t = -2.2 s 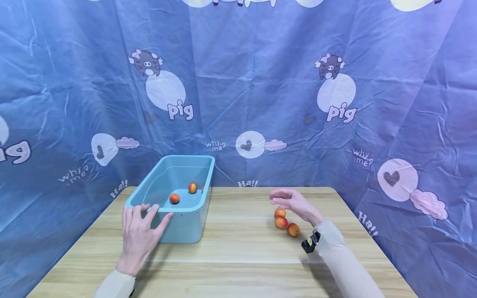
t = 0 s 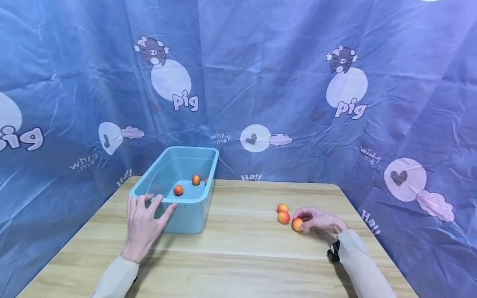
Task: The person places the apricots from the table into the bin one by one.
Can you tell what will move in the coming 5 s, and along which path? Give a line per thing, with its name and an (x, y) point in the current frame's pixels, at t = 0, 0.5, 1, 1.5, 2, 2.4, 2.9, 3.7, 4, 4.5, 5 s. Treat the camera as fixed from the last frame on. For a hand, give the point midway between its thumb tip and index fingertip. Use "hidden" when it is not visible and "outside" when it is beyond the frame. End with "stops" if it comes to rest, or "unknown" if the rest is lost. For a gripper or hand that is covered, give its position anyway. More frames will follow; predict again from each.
yellow-orange apricot: (297, 224) (297, 224) (299, 216) (295, 209) (282, 202) (269, 200) (258, 193) (241, 185) (234, 182) (224, 176) (213, 167)
right hand: (302, 227) (302, 227) (303, 217) (299, 209) (286, 202) (273, 199) (262, 193) (244, 185) (237, 183) (226, 176) (213, 166)

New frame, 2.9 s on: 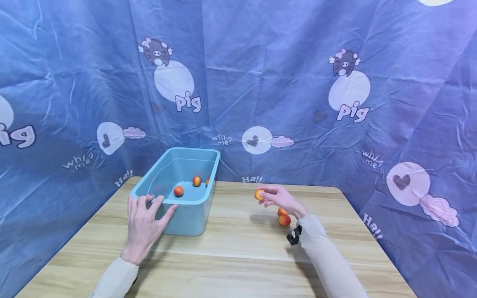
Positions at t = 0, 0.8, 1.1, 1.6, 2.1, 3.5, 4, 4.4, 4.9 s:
yellow-orange apricot: (259, 195) (242, 186) (235, 183) (226, 177) (214, 168) (199, 165) (203, 190) stops
right hand: (263, 195) (245, 187) (238, 184) (227, 177) (214, 167) (198, 164) (201, 163) (200, 165) (210, 167)

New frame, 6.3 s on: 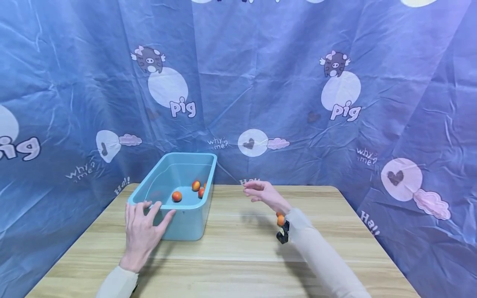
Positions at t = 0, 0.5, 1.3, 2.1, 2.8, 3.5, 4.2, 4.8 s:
orange apricot: (279, 214) (279, 214) (279, 214) (284, 212) (287, 206) (277, 199) (259, 196) (247, 192)
right hand: (250, 190) (267, 199) (287, 211) (289, 217) (293, 210) (281, 201) (263, 197) (250, 192)

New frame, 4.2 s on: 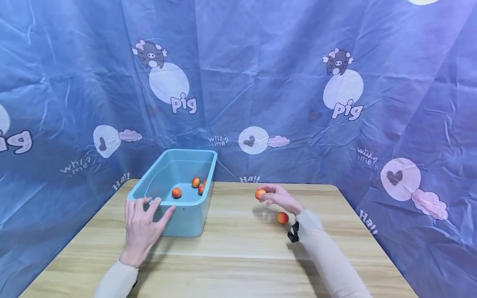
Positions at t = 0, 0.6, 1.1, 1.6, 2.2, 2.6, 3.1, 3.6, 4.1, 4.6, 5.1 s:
orange apricot: (260, 195) (248, 190) (237, 190) (228, 187) (215, 176) (207, 171) (198, 165) (196, 164) (193, 167) (191, 166) (179, 185)
right hand: (263, 195) (250, 189) (240, 190) (229, 188) (215, 177) (207, 172) (198, 165) stops

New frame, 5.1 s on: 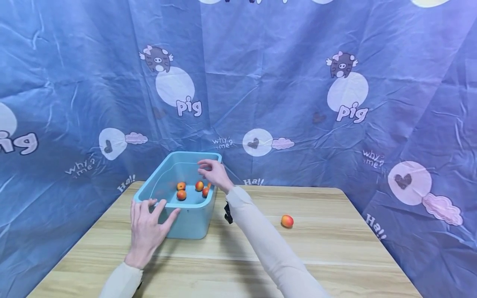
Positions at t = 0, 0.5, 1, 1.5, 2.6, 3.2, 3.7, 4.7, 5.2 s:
right hand: (200, 168) (208, 168) (220, 172) (236, 181) (273, 203) (285, 214) (289, 221) stops

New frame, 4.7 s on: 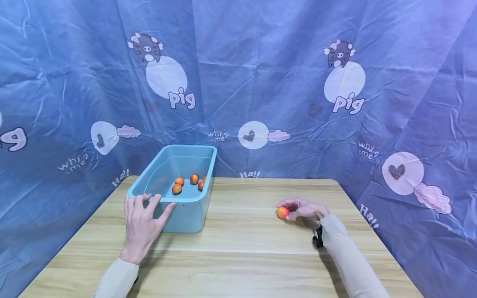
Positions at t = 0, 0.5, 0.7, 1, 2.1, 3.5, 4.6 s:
red-orange apricot: (283, 213) (283, 212) (283, 212) (284, 210) (276, 201) (255, 188) (233, 178)
right hand: (288, 216) (288, 216) (287, 215) (287, 213) (280, 204) (259, 189) (236, 177)

